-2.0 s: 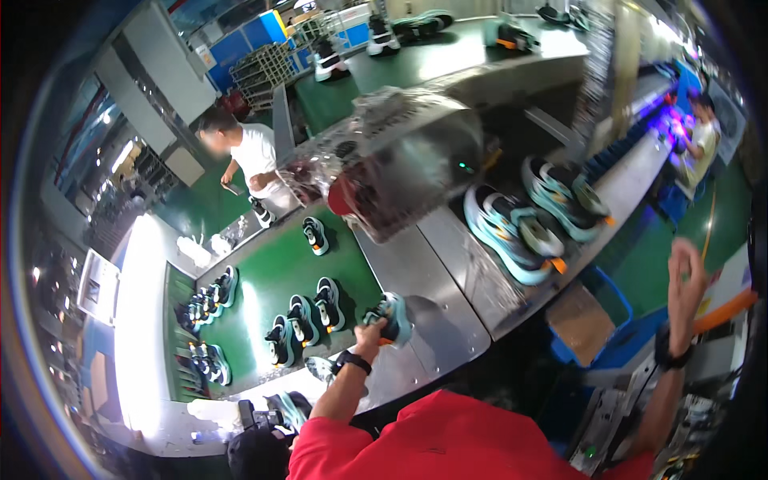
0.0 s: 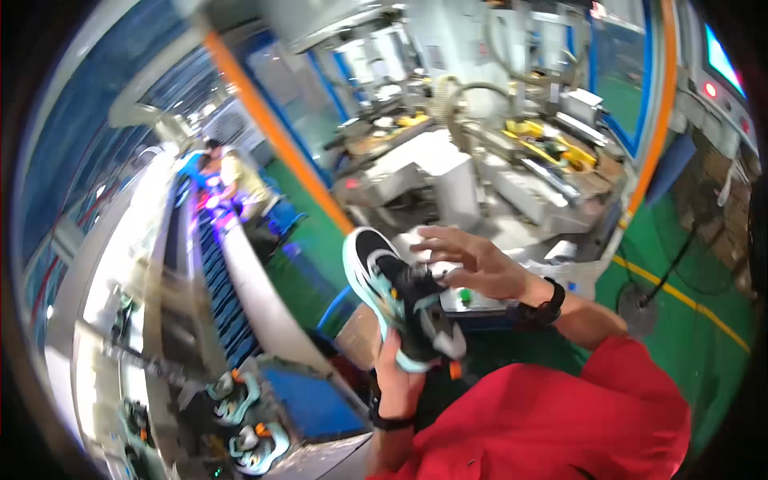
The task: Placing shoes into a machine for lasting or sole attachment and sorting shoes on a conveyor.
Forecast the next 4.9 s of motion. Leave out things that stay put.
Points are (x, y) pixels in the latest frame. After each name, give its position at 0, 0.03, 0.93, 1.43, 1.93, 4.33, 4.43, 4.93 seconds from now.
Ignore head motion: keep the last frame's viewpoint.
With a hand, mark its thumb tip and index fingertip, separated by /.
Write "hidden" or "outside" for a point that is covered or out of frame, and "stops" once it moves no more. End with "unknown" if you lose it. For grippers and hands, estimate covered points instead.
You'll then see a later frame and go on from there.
black and mint sneaker: (546, 148) (546, 148) (504, 168) (430, 204) (417, 353) hidden hidden hidden
black and mint sneaker: (402, 298) (426, 275) (596, 169) (505, 177) (504, 166) hidden hidden hidden
black and mint sneaker: hidden hidden hidden hidden hidden (333, 316) (411, 275) (600, 202)
left hand: (393, 329)/(409, 303) (418, 302)/(422, 279) (500, 181)/(496, 185) (417, 294)/(409, 289) (433, 384)/(434, 380) (344, 333)/(337, 310) (413, 296)/(402, 276) (540, 177)/(526, 182)
right hand: (449, 295)/(421, 255) (485, 261)/(454, 224) (603, 160)/(606, 149) (501, 164)/(507, 156) (473, 286)/(471, 285) (380, 309)/(377, 255) (438, 290)/(432, 256) (609, 222)/(615, 208)

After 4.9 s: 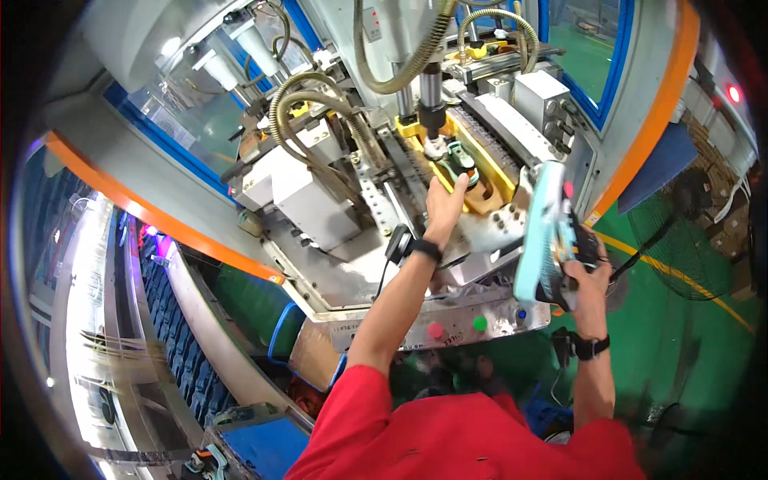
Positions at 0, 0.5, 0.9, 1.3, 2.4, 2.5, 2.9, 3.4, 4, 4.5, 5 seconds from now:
black and mint sneaker: (554, 238) (537, 129) (423, 166) (395, 184) hidden hidden hidden hidden hidden hidden hidden
black and mint sneaker: (456, 162) (403, 156) (306, 295) (301, 430) outside outside outside outside stops
black and mint sneaker: hidden hidden hidden hidden hidden hidden hidden hidden (286, 405) (575, 226) (552, 126)
black and mint sneaker: hidden hidden hidden hidden hidden hidden hidden hidden (443, 323) (447, 157) (413, 159)
left hand: (467, 177)/(449, 182) (425, 177)/(425, 179) (323, 353)/(320, 331) (336, 454)/(328, 447) outside outside outside outside (279, 427)/(271, 400) (462, 166)/(440, 171) (425, 175)/(422, 177)
right hand: (568, 262)/(578, 230) (550, 122)/(558, 107) (423, 152)/(434, 140) (395, 260)/(385, 250) unknown

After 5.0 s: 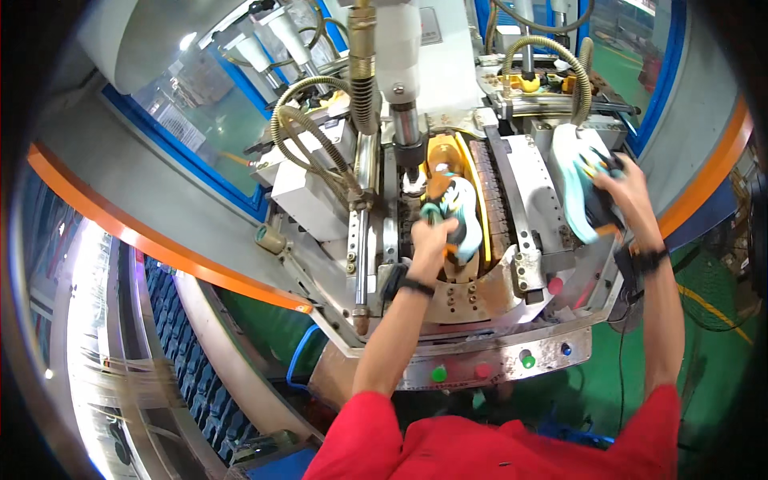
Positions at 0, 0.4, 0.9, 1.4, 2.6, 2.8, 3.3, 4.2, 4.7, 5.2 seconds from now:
black and mint sneaker: (590, 182) (446, 195) (423, 226) hidden hidden hidden hidden hidden hidden hidden
black and mint sneaker: (455, 217) (319, 373) (333, 473) outside outside outside hidden hidden hidden hidden
black and mint sneaker: hidden hidden hidden hidden hidden hidden hidden (570, 281) (588, 195) (449, 195)
black and mint sneaker: hidden hidden hidden hidden hidden hidden hidden (486, 203) (449, 201) (333, 385)
left hand: (455, 219)/(450, 219) (332, 417)/(318, 392) outside/(352, 476) outside outside outside outside (486, 248)/(464, 237) (452, 200)/(448, 205) (339, 424)/(336, 406)
right hand: (600, 178)/(604, 162) (437, 186)/(450, 171) (405, 347)/(399, 342) (349, 360)/(341, 354) unknown

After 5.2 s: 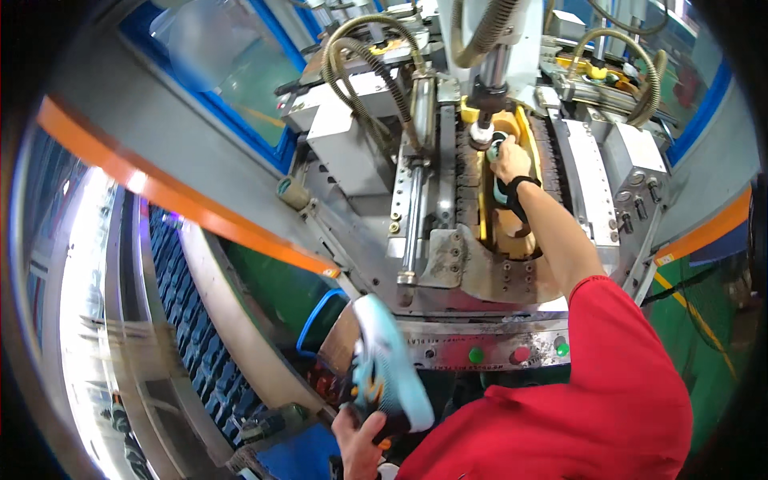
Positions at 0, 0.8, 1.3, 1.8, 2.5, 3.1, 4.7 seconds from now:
black and mint sneaker: hidden hidden hidden hidden hidden (658, 264) (344, 449)
black and mint sneaker: (504, 168) (508, 198) hidden hidden hidden hidden hidden
black and mint sneaker: (384, 370) outside outside outside hidden hidden hidden
black and mint sneaker: hidden hidden hidden hidden outside (514, 390) (497, 171)
left hand: (382, 413)/(376, 391) outside outside outside outside (507, 425)/(483, 376) (360, 462)/(350, 452)
right hand: (502, 156)/(512, 142) (440, 322)/(431, 317) (152, 455)/(142, 452) (141, 464)/(136, 451) outside (523, 412)/(542, 362) (493, 173)/(502, 152)

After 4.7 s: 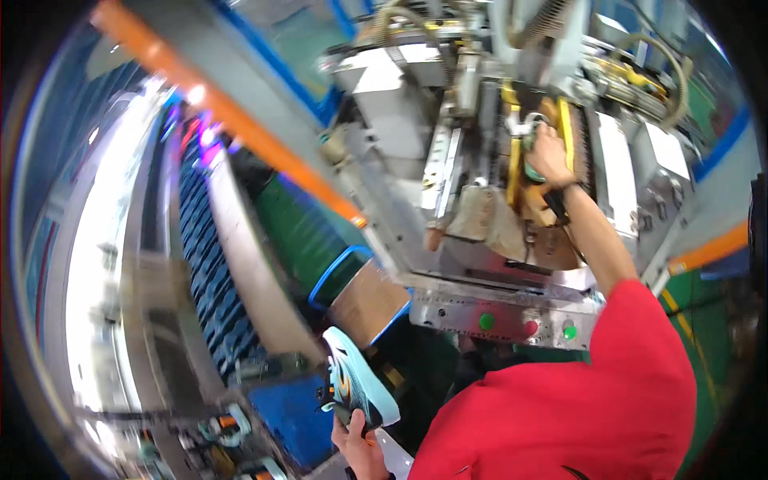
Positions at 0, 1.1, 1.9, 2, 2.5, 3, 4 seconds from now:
black and mint sneaker: (356, 382) outside hidden hidden hidden hidden hidden
black and mint sneaker: hidden hidden hidden hidden hidden (695, 231) (564, 225)
black and mint sneaker: hidden (151, 434) (151, 433) (154, 456) outside (584, 309) (592, 159)
left hand: (362, 409)/(354, 399) outside outside/(340, 478) outside/(327, 476) outside/(225, 463) (585, 327)/(575, 297) (531, 250)/(530, 239)
right hand: (532, 151)/(543, 134) (148, 396)/(133, 397) (152, 419)/(133, 424) (157, 443)/(137, 448) outside (608, 351)/(615, 294) (597, 145)/(610, 140)

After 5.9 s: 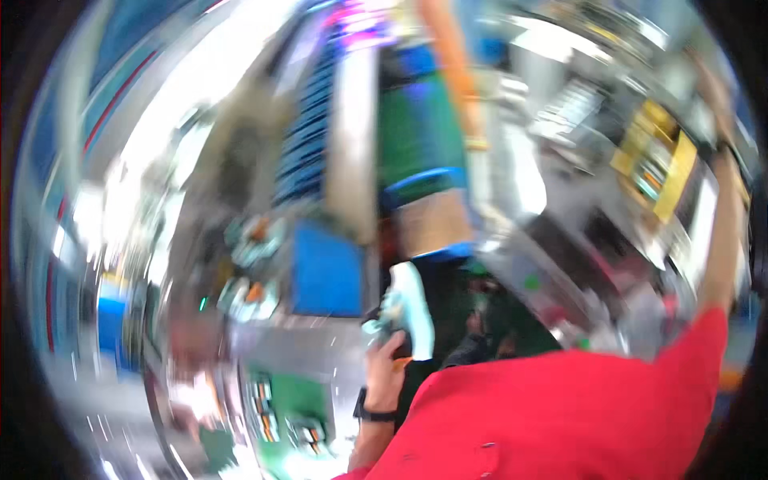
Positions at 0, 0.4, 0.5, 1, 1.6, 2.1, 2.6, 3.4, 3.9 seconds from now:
black and mint sneaker: (402, 314) (335, 392) (321, 394) (299, 403) hidden hidden hidden hidden hidden
black and mint sneaker: hidden hidden hidden hidden hidden (675, 240) (650, 167) (558, 155) (398, 280)
black and mint sneaker: (248, 298) (248, 298) (248, 298) (243, 283) (225, 285) (470, 271) (695, 313) (642, 174) (641, 171)
left hand: (402, 337)/(400, 328) (353, 387)/(353, 386) (336, 392)/(336, 392) (325, 397)/(318, 411) (286, 355)/(290, 347) (432, 282)/(457, 268) (648, 188)/(630, 173) (484, 230)/(483, 210) (408, 312)/(410, 306)

